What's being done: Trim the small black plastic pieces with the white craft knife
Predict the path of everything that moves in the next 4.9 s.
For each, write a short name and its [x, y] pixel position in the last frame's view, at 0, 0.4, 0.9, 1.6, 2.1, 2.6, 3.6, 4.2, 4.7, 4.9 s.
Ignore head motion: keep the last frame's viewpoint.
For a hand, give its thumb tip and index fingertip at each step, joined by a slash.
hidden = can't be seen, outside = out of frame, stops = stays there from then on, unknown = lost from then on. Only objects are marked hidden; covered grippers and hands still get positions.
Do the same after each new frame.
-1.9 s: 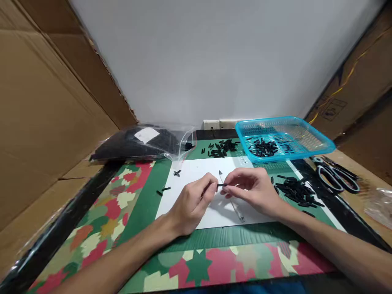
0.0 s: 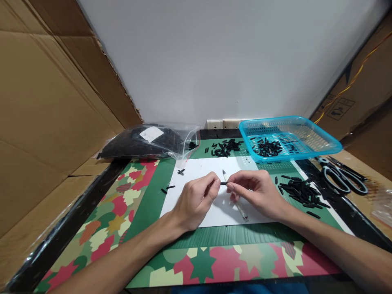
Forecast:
left hand: [220, 181]/[215, 195] [221, 178]/[217, 195] [224, 180]/[223, 198] [218, 175]/[219, 181] [211, 175]/[216, 184] [214, 176]/[216, 184] [218, 175]/[218, 185] [215, 173]/[210, 192] [215, 174]/[216, 189] [214, 173]/[215, 189]
right hand: [226, 187]/[226, 190] [226, 186]/[227, 192] [229, 189]/[228, 194] [243, 160]/[233, 157] [222, 158]/[220, 156] [230, 161]/[220, 156] [225, 178]/[223, 183] [218, 180]/[217, 179] stops

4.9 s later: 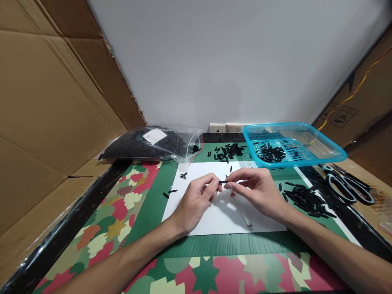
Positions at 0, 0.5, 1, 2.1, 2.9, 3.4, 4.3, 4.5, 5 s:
small black plastic piece: [231, 169] [231, 169] [231, 169] [231, 169] [231, 169] [231, 169] [231, 186] [230, 189] [226, 190]
left hand: [220, 178]/[220, 194] [222, 179]/[223, 192] [223, 179]/[225, 192] [222, 179]/[223, 196] [221, 181]/[223, 195] [229, 193]/[228, 206] [217, 179]/[222, 194] [226, 184]/[227, 201] [227, 182]/[220, 197]
right hand: [226, 185]/[225, 186] [225, 187]/[224, 186] [227, 187]/[227, 186] [227, 186]/[227, 189] [227, 187]/[227, 188] [265, 151]/[259, 151] [233, 187]/[231, 188] [233, 191]/[231, 190] [231, 191]/[227, 191]

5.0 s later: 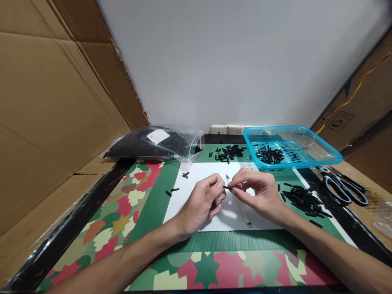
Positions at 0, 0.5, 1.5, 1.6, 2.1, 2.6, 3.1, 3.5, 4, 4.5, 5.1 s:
small black plastic piece: [227, 188] [225, 184] [228, 185] [228, 185] [229, 186] [228, 186] [227, 184] [227, 185] [227, 185] [226, 186] [232, 179]
left hand: [228, 180]/[221, 195] [226, 178]/[219, 193] [226, 180]/[225, 191] [226, 180]/[225, 190] [227, 181]/[225, 190] [228, 181]/[226, 189] [228, 179]/[227, 194] [227, 178]/[224, 199] [227, 180]/[224, 199] [226, 180]/[222, 200] [227, 178]/[225, 197]
right hand: [231, 189]/[228, 189] [230, 186]/[226, 187] [230, 188]/[230, 188] [231, 187]/[230, 188] [231, 188]/[230, 187] [231, 187]/[230, 187] [231, 184]/[232, 187] [231, 185]/[231, 190] [231, 184]/[230, 192] [231, 184]/[229, 197] [237, 178]/[237, 188]

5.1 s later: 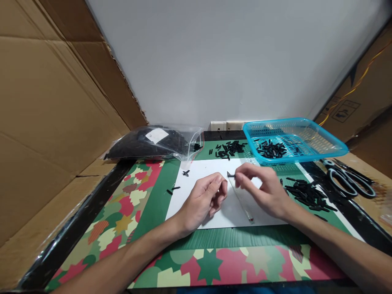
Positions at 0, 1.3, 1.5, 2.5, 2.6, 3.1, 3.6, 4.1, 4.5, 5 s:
white craft knife: [239, 198] [239, 198] [239, 198] hidden hidden hidden [255, 167] [287, 184] [280, 192] [277, 193]
small black plastic piece: hidden [226, 184] [228, 184] [226, 178] [226, 178] [222, 174] [222, 172] [223, 176] stops
left hand: [226, 175]/[225, 194] [221, 176]/[222, 193] [225, 180]/[223, 197] [223, 177]/[224, 189] [224, 176]/[225, 188] [226, 174]/[228, 185] [222, 174]/[229, 181] [220, 175]/[228, 188] [218, 174]/[227, 185] [218, 178]/[226, 184]
right hand: [237, 175]/[237, 184] [232, 186]/[229, 190] [230, 185]/[230, 189] [238, 186]/[235, 184] [241, 183]/[236, 183] [256, 187]/[244, 185] [258, 155]/[255, 148] [249, 167]/[254, 170] [240, 182]/[242, 182] [237, 184]/[243, 187]

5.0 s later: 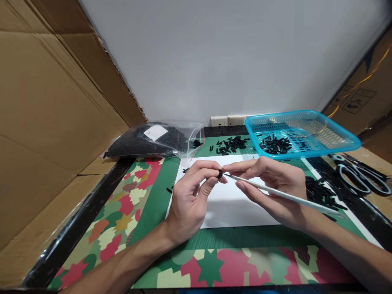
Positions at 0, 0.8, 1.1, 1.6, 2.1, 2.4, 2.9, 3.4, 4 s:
white craft knife: [282, 194] [283, 182] [280, 195] [286, 190] [296, 187] [293, 188] [292, 186] [288, 180] [263, 216]
small black plastic piece: [220, 174] [222, 175] [221, 173] [227, 177] [221, 172] stops
left hand: [217, 178]/[226, 184] [218, 179]/[226, 183] [217, 177]/[226, 179] [224, 184]/[238, 184] [219, 178]/[228, 184] [218, 179]/[228, 182] [219, 179]/[231, 181] [220, 179]/[230, 181] [223, 176]/[228, 184]
right hand: [238, 185]/[244, 188] [236, 180]/[244, 186] [233, 180]/[237, 189] [243, 169]/[247, 177] [238, 179]/[249, 185] [236, 183]/[245, 187] [236, 182]/[246, 186] [235, 180]/[248, 188] [233, 184]/[228, 191]

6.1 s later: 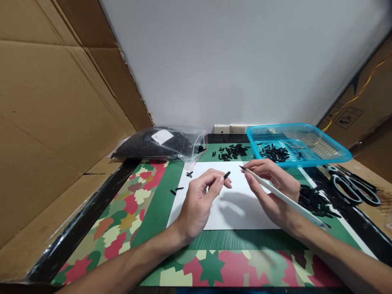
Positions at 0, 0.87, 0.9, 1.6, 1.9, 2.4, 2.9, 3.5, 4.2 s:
white craft knife: [279, 194] [276, 206] [275, 205] [254, 201] [251, 212] [244, 212] stops
small black plastic piece: [227, 175] [229, 175] [229, 175] [224, 173] [225, 176] [231, 181] stops
left hand: [225, 177]/[231, 189] [228, 179]/[237, 186] [229, 179]/[236, 186] [226, 179]/[224, 185] [227, 181]/[226, 188] [232, 185]/[231, 190] [230, 181]/[232, 188] [228, 181]/[233, 190] [227, 179]/[230, 193]
right hand: [247, 177]/[250, 183] [241, 188]/[243, 193] [241, 188]/[242, 193] [235, 183]/[236, 189] [232, 191]/[233, 195] [235, 182]/[228, 180] [235, 183]/[232, 184] [235, 184]/[234, 187] [236, 183]/[238, 187]

